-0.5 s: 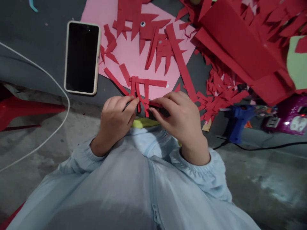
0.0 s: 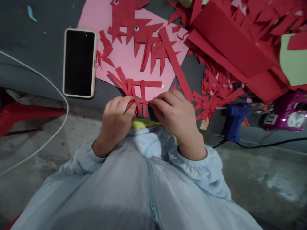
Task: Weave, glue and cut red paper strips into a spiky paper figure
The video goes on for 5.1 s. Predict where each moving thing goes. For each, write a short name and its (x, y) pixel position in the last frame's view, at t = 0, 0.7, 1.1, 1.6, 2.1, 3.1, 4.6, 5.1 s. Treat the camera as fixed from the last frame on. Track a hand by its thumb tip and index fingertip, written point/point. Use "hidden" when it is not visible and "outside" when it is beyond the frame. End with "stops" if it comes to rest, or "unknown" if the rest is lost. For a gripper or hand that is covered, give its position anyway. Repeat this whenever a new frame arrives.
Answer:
left hand: (133, 110)/(136, 105) (135, 112)/(139, 105) (133, 111)/(137, 106) (133, 112)/(136, 108) (134, 112)/(138, 104) (134, 120)/(141, 115) (122, 99)/(128, 89) (121, 92)/(117, 66)
right hand: (154, 104)/(150, 105) (154, 96)/(150, 97) (144, 117)/(145, 113) (147, 110)/(146, 111) (162, 80)/(155, 82) (151, 106)/(149, 103) (154, 101)/(151, 102) (154, 101)/(151, 101)

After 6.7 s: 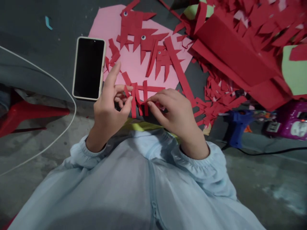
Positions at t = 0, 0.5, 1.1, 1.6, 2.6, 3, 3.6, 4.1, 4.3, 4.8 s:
woven red paper strip lattice: (141, 93) (141, 93) (141, 93) (141, 94) (141, 94) (142, 94) (141, 97) (142, 99) (142, 98) (142, 102)
thin red paper strip: (136, 101) (136, 102) (141, 102) (148, 104) (147, 104) (147, 103) (144, 108) (145, 110) (145, 110) (144, 115)
left hand: (129, 97)/(124, 64) (129, 110)/(132, 98) (135, 102)/(136, 97) (137, 113)/(138, 106) (141, 125)/(150, 113) (143, 123)/(149, 116) (140, 128)/(151, 121) (141, 124)/(148, 119) (142, 122)/(147, 118) (143, 124)/(146, 122)
right hand: (149, 103)/(146, 105) (153, 95)/(151, 99) (152, 97)/(150, 101) (153, 95)/(151, 99) (155, 105)/(152, 104) (156, 102)/(150, 104) (152, 111)/(146, 110) (150, 113)/(148, 111) (150, 114)/(148, 112) (148, 122)/(149, 118)

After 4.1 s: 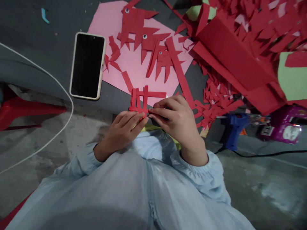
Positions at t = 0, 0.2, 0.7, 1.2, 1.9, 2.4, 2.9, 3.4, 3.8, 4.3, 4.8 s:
woven red paper strip lattice: (141, 99) (141, 99) (141, 102) (142, 104) (140, 106) (140, 113) (138, 123) (139, 122) (142, 114) (141, 109) (138, 110)
thin red paper strip: (144, 111) (144, 111) (144, 115) (143, 118) (147, 108) (147, 112) (145, 120) (147, 124) (154, 117) (149, 114) (147, 118)
left hand: (139, 124)/(147, 120) (141, 123)/(146, 118) (142, 125)/(145, 123) (142, 127)/(146, 124) (139, 129)/(144, 125) (139, 138)/(134, 135) (140, 127)/(138, 137) (144, 127)/(145, 127) (149, 122)/(149, 121) (142, 117)/(147, 114) (148, 122)/(140, 117)
right hand: (150, 113)/(147, 112) (150, 115)/(148, 113) (147, 123)/(148, 119) (147, 122)/(149, 120) (150, 108)/(149, 111) (153, 111)/(149, 113) (149, 121)/(146, 123) (150, 122)/(147, 109) (155, 111)/(155, 113) (157, 103)/(158, 112) (153, 105)/(155, 113)

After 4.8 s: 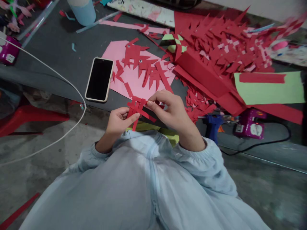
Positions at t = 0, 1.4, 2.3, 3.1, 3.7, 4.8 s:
woven red paper strip lattice: (137, 107) (139, 107) (141, 101) (140, 99) (143, 98) (143, 98)
thin red paper strip: (143, 113) (147, 106) (146, 96) (144, 94) (150, 94) (150, 94)
thin red paper strip: (146, 75) (146, 75) (146, 75) (142, 81) (137, 106) (126, 118)
left hand: (144, 115)/(139, 114) (145, 112)/(142, 111) (136, 108)/(134, 121) (134, 102)/(135, 104) (137, 109)/(138, 108) (127, 120)/(125, 117)
right hand: (147, 102)/(149, 109) (148, 102)/(151, 105) (149, 90)/(152, 89) (146, 78)/(140, 85) (143, 104)/(140, 108) (150, 115)/(148, 115)

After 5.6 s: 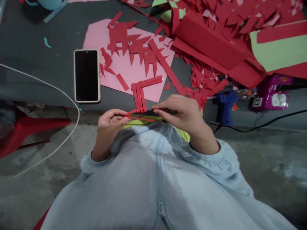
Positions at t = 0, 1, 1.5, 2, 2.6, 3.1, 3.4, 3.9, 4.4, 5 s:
thin red paper strip: (129, 114) (113, 105) (113, 105) (116, 105) (122, 107) (121, 108) (125, 107) (133, 110) (120, 120) (125, 111)
left hand: (129, 118)/(126, 114) (127, 104)/(125, 105) (127, 102)/(120, 102) (128, 102)/(124, 100) (113, 105)/(108, 97) (106, 105)/(103, 98) (118, 107)/(107, 94) (130, 108)/(133, 103) (134, 121)/(138, 107) unknown
right hand: (155, 110)/(152, 112) (141, 108)/(143, 111) (141, 107)/(144, 113) (145, 104)/(152, 109) (148, 104)/(150, 107) (146, 105)/(147, 107) (147, 106)/(148, 108) (146, 107)/(146, 109) (133, 113)/(134, 116) (144, 113)/(141, 111)

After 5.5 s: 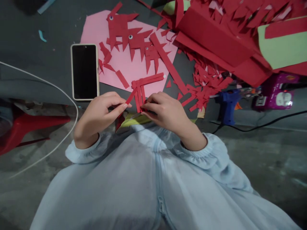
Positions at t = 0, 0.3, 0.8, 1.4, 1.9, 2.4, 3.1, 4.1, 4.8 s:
thin red paper strip: (127, 102) (126, 102) (129, 102) (139, 108) (136, 96) (131, 108) (130, 113) (130, 110) (124, 111)
left hand: (126, 105)/(130, 110) (124, 105)/(128, 104) (124, 103)/(126, 106) (135, 106)/(134, 98) (134, 98)/(135, 90) (132, 116)/(121, 118) (125, 116)/(124, 121) (117, 109)/(119, 113) (110, 109)/(110, 116)
right hand: (142, 111)/(142, 110) (143, 108)/(143, 110) (151, 93)/(149, 98) (152, 90)/(150, 93) (151, 93)/(147, 96) (146, 99)/(144, 100) (147, 100)/(145, 101) (148, 110)/(144, 111) (151, 104)/(147, 105)

